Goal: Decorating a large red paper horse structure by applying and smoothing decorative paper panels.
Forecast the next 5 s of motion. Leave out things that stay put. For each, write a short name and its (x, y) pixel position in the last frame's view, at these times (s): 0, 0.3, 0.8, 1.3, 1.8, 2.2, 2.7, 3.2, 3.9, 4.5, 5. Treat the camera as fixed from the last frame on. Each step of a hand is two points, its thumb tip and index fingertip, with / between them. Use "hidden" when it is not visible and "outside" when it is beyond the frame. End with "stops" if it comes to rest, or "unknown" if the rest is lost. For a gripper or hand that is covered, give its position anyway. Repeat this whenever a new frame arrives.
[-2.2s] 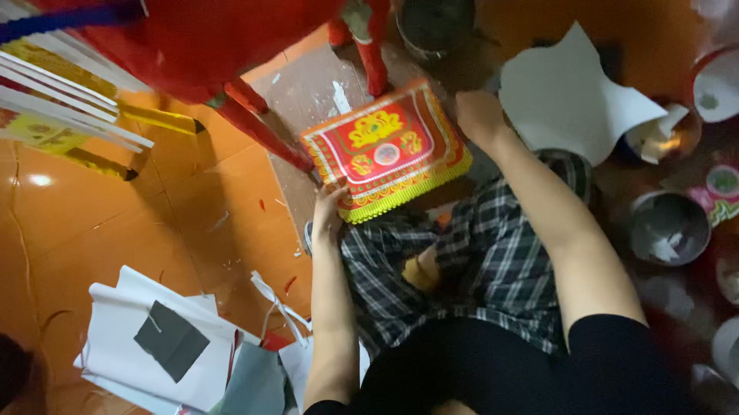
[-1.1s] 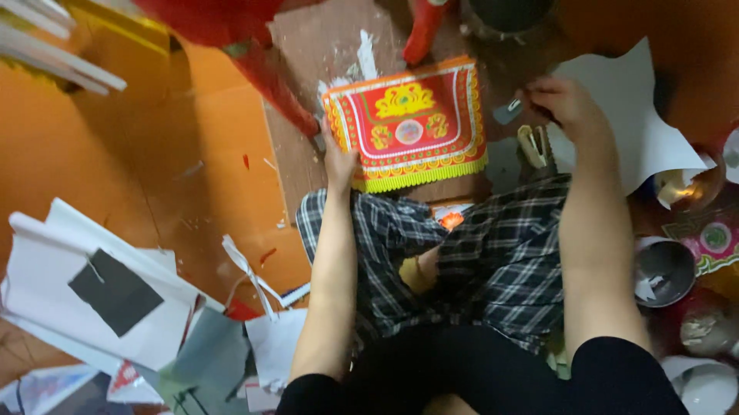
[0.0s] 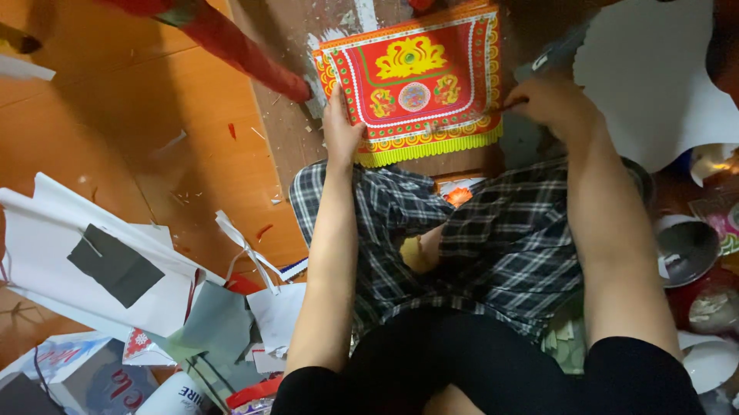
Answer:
red and yellow fringed paper panel: (415, 92) (416, 92) (413, 99) (410, 85) (390, 95) stops
thin glue brush: (485, 113) (474, 54) hidden hidden outside hidden hidden hidden hidden hidden hidden
gray scalloped paper cutout: (520, 141) (520, 141) (520, 141) (520, 141) (481, 140) (455, 139) (409, 185) (350, 210) (346, 181) (351, 164) (366, 148)
gray scalloped paper cutout: hidden hidden hidden hidden hidden hidden hidden hidden (304, 168) (111, 96) (111, 96)
left hand: (360, 123)/(338, 82) (362, 123)/(338, 83) (368, 117)/(337, 84) (376, 108)/(340, 80) (394, 130)/(399, 114) (410, 126)/(429, 144) (407, 167)/(409, 162) (336, 196)/(340, 180) (273, 192)/(265, 184) (319, 178)/(303, 158) (347, 154)/(339, 140)
right hand: (517, 113)/(510, 103) (497, 66)/(497, 63) (580, 9)/(581, 34) (517, 90)/(510, 73) (521, 73)/(518, 76) (451, 146)/(455, 150) (404, 304)/(387, 278) (400, 263)/(401, 263) (361, 193)/(369, 188) (358, 171)/(378, 169) (366, 161)/(373, 149)

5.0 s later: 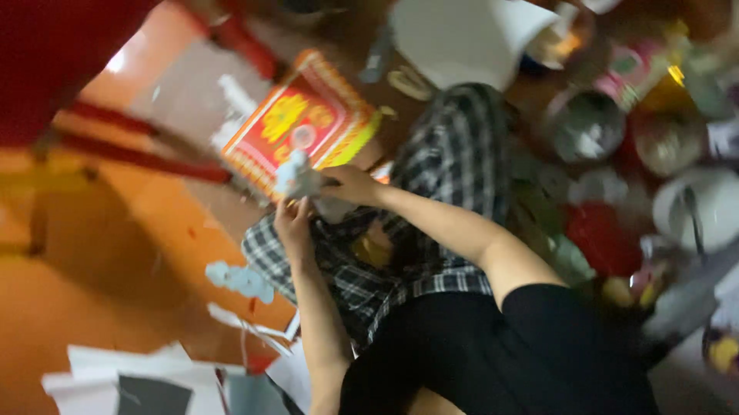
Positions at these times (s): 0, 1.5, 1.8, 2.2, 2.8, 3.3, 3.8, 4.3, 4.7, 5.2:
gray scalloped paper cutout: (309, 184) (309, 198) (309, 197) (309, 193) (309, 195) (311, 179) (311, 164) (324, 157) (311, 146) (304, 139)
gray paper scraps: hidden (500, 168) (540, 157) (601, 132) (564, 122) (574, 182) stops
left hand: (307, 199)/(295, 190) (300, 203)/(292, 191) (301, 201)/(293, 188) (301, 199)/(297, 186) (301, 201)/(297, 189) (311, 181)/(296, 169) (287, 171)/(275, 159) (323, 150)/(302, 130) (314, 137)/(291, 112) (311, 135)/(293, 111)
right hand: (319, 194)/(322, 183) (517, 177)/(521, 173) (527, 180)/(530, 176) (612, 132)/(619, 113) (559, 130)/(562, 135) (370, 168)/(354, 146) (332, 181)/(335, 175) (344, 170)/(347, 163) (325, 166)/(312, 152) (326, 185)/(315, 161)

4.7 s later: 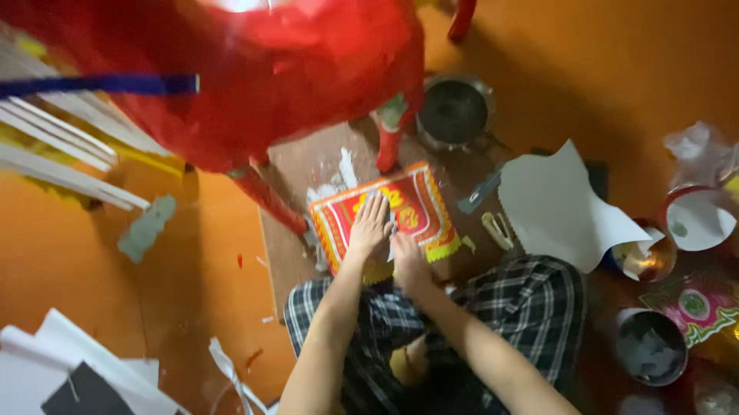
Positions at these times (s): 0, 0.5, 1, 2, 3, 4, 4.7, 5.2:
red and yellow fringed paper panel: (387, 221) (387, 221) (394, 221) (377, 248) (348, 252) (355, 178) (349, 229) (351, 229)
gray scalloped paper cutout: (389, 228) (386, 221) (392, 223) (368, 240) (355, 236) (350, 176) (346, 225) (349, 230)
left hand: (395, 223)/(387, 196) (394, 220)/(390, 196) (359, 225)/(340, 203) (329, 209)/(325, 214) (246, 223)/(249, 226) (241, 190)/(231, 188) (226, 233)/(221, 228) (243, 228)/(227, 245)
right hand: (395, 249)/(390, 233) (384, 266)/(385, 241) (389, 270)/(381, 253) (363, 278)/(369, 273) (446, 166)/(441, 158) (435, 76)/(433, 79) (430, 126)/(437, 138) (426, 145)/(436, 154)

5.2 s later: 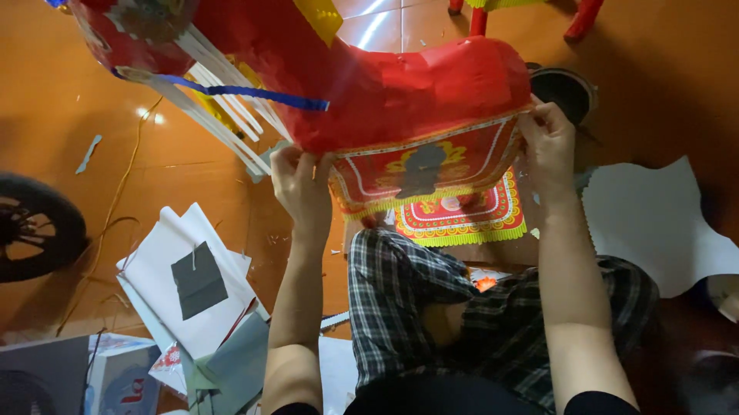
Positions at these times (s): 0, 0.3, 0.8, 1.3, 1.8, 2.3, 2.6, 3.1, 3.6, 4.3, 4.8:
red and yellow fringed paper panel: (424, 166) (427, 160) (435, 156) (430, 149) (405, 153) (382, 163) stops
gray scalloped paper cutout: (421, 169) (424, 163) hidden hidden hidden (378, 167) stops
left hand: (335, 149)/(319, 161) (332, 145)/(317, 161) (469, 102)/(452, 57) (463, 88)/(435, 60) (469, 86)/(443, 48) (373, 126)/(374, 100) (339, 143)/(273, 112) (338, 128)/(269, 85) (319, 130)/(259, 80) (346, 181)/(347, 169) (375, 226)/(352, 207)
right hand: (515, 112)/(523, 123) (515, 109)/(525, 118) (515, 115)/(522, 123) (513, 112)/(522, 118) (494, 134)/(500, 119) (522, 214)/(524, 206) (500, 228)/(504, 222) (494, 230)/(495, 220) (493, 233)/(494, 225) (489, 234)/(496, 230) (469, 191)/(489, 176)

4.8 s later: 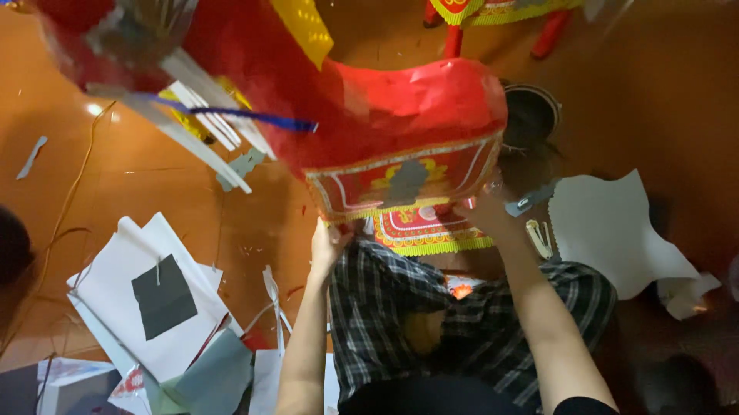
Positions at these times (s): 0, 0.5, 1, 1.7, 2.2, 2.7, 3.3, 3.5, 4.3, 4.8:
large red paper horse: (387, 115) (406, 113) (417, 82) (455, 53) (449, 32) (328, 96) (381, 130) (380, 134) (376, 115) (394, 109)
thin glue brush: hidden hidden hidden hidden hidden hidden hidden hidden (539, 153) (523, 183)
left hand: (356, 235)/(332, 216) (359, 222)/(348, 214) (361, 205)/(349, 195) (381, 197)/(374, 181) (389, 203)/(378, 170) (330, 198)/(302, 176) (357, 214)/(354, 202) (365, 212)/(360, 214) (352, 232)/(350, 223) (359, 206)/(335, 197)
right hand: (449, 201)/(468, 186) (460, 184)/(473, 190) (452, 215)/(455, 207) (331, 172)/(335, 142) (350, 54)/(357, 75) (395, 154)/(381, 136) (438, 150)/(449, 124) (434, 141)/(449, 115) (527, 171)/(530, 164) (529, 196)/(518, 192)

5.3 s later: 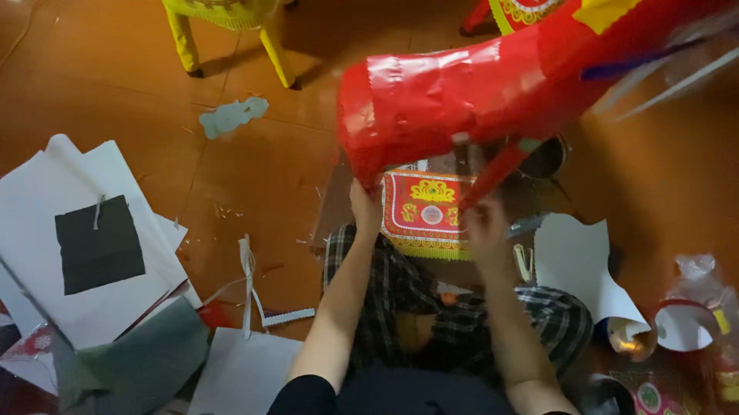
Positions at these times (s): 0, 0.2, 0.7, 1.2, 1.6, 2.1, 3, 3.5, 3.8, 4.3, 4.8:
large red paper horse: (462, 98) (460, 100) (452, 107) (444, 113) (432, 115) (425, 119) (387, 150) stops
thin glue brush: (473, 179) (390, 195) (520, 187) (418, 194) (516, 185) (542, 190) (539, 202) (459, 216) (462, 252) (453, 209) (464, 243)
left hand: (383, 187)/(368, 173) (382, 191)/(367, 179) (381, 187)/(367, 180) (387, 190)/(375, 178) (374, 189)/(368, 186) (384, 197)/(379, 201) (406, 240)/(403, 212) (397, 244)/(396, 216) (400, 243)/(398, 216) (402, 240)/(400, 214) (409, 241)/(407, 216)
right hand: (472, 208)/(477, 203) (405, 216)/(405, 211) (508, 223)/(506, 216) (431, 234)/(430, 225) (499, 220)/(501, 213) (544, 209)/(546, 207) (551, 210)/(543, 203) (483, 241)/(470, 227) (489, 257)/(477, 256) (468, 243)/(464, 222) (484, 261)/(483, 256)

